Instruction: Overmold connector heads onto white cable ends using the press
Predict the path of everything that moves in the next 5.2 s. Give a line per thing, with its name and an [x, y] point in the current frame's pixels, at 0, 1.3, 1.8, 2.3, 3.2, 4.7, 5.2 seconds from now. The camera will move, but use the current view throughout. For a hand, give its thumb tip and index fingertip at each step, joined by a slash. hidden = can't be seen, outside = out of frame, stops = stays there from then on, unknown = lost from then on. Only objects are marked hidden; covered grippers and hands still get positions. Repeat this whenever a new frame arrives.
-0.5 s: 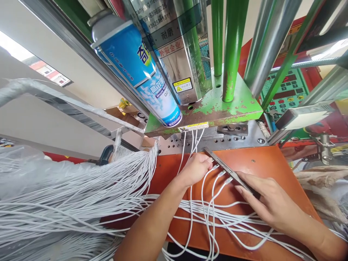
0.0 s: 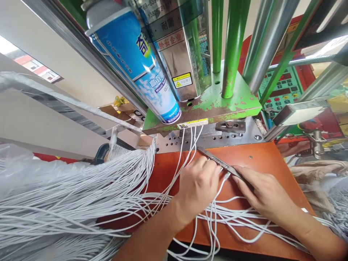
metal connector holder bar: hidden hidden hidden hidden [220, 135] [231, 156] [231, 156]
bunch of four white cables: [190, 141] [190, 141] [194, 135] [194, 133] [209, 171] [238, 236] [242, 242]
bunch of four white cables: [216, 193] [207, 184] [213, 183] stops
left hand: [216, 167]/[214, 173] [199, 163]/[195, 157] [202, 123]/[207, 128] [202, 124]/[205, 128] [211, 165]/[222, 175] [219, 217]/[233, 213] [223, 227]/[229, 222]
right hand: [236, 180]/[230, 172] [232, 182]/[227, 170] [216, 101]/[221, 112] [203, 104]/[204, 105] [239, 138]/[236, 136] [337, 239]/[301, 207] [278, 236]/[263, 226]

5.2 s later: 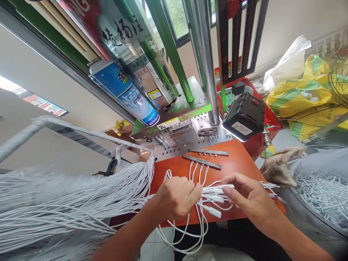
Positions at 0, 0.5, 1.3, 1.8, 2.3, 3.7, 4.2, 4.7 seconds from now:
metal connector holder bar: [202, 162] [202, 162] [191, 145] hidden hidden hidden hidden hidden
bunch of four white cables: [206, 196] [194, 196] hidden hidden hidden hidden hidden hidden
bunch of four white cables: [198, 175] [198, 175] [199, 164] [187, 141] [187, 144] [189, 141] stops
left hand: [196, 191]/[199, 188] [170, 184]/[176, 176] [207, 189]/[200, 189] [188, 139]/[186, 144] [180, 138]/[182, 130] unknown
right hand: [224, 187]/[222, 188] [219, 183]/[218, 174] [206, 145]/[204, 146] unknown

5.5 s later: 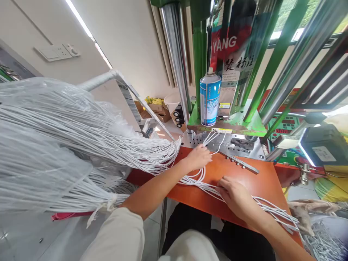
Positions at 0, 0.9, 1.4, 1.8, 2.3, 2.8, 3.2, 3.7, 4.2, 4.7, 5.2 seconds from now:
bunch of four white cables: [212, 141] [204, 138] stops
bunch of four white cables: [215, 190] [219, 186] [224, 184] [231, 197] [236, 203] [235, 197] [230, 183] [224, 174] [226, 177] stops
left hand: [211, 160]/[208, 160] [217, 176]/[222, 174] [204, 183]/[202, 189] [229, 200]/[228, 211] [225, 197]/[220, 203] [235, 177]/[231, 187] [242, 179]/[235, 185] [238, 170]/[234, 176] [238, 173]/[234, 179] [242, 174]/[237, 180] [244, 174]/[236, 180]
right hand: [220, 186]/[222, 194] [221, 188]/[224, 193] [254, 189]/[258, 200] [252, 193]/[250, 201] unknown

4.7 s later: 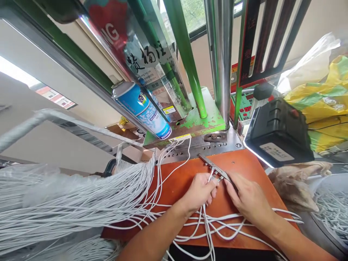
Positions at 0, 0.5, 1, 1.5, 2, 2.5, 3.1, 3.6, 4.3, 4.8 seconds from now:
metal connector holder bar: [216, 170] [215, 169] [216, 170] [215, 170] [214, 172] [215, 172] [215, 173] [214, 173] [207, 186] [207, 186]
bunch of four white cables: [174, 149] [174, 149] [174, 149] [174, 149] [174, 149] [174, 149] [174, 149] [174, 149] [184, 141] [178, 139]
bunch of four white cables: [208, 187] [208, 189] [207, 191] [206, 190] [206, 192] [206, 191] [205, 194] [203, 191] [201, 196] [201, 196]
left hand: [221, 179]/[219, 186] [222, 178]/[218, 186] [214, 173]/[211, 182] [215, 175]/[211, 183] [216, 177]/[213, 183] [213, 176]/[206, 186] [209, 173]/[207, 181] [201, 172]/[201, 179] [191, 148]/[177, 138] [182, 144]/[175, 137]

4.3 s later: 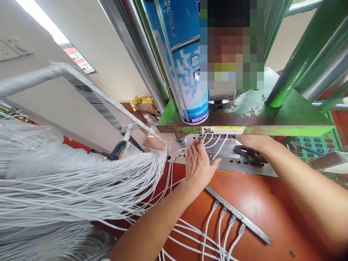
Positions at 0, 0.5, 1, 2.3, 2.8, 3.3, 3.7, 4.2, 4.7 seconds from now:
metal connector holder bar: hidden hidden hidden [248, 190] [257, 194] stops
bunch of four white cables: [211, 145] [206, 142] [213, 152] outside outside outside outside outside outside
left hand: [217, 156]/[204, 140] [209, 149]/[202, 138] [222, 137]/[220, 146] outside outside outside outside outside outside

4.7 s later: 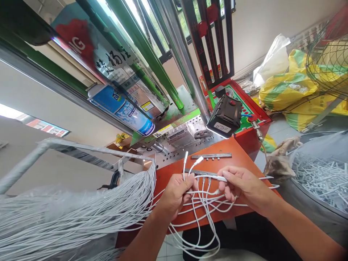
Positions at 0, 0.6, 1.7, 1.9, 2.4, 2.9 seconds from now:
bunch of four white cables: [195, 177] [131, 175] hidden hidden hidden hidden
bunch of four white cables: [203, 188] [203, 188] [201, 190] [202, 186] [181, 144] [178, 145]
left hand: [196, 174]/[197, 191] [116, 165]/[124, 166] [203, 182]/[200, 179] [216, 205]/[208, 186] [185, 142]/[185, 147] [176, 141]/[177, 134]
right hand: [222, 172]/[218, 179] [224, 167]/[220, 168] [212, 179]/[211, 178] [213, 170]/[209, 168] unknown

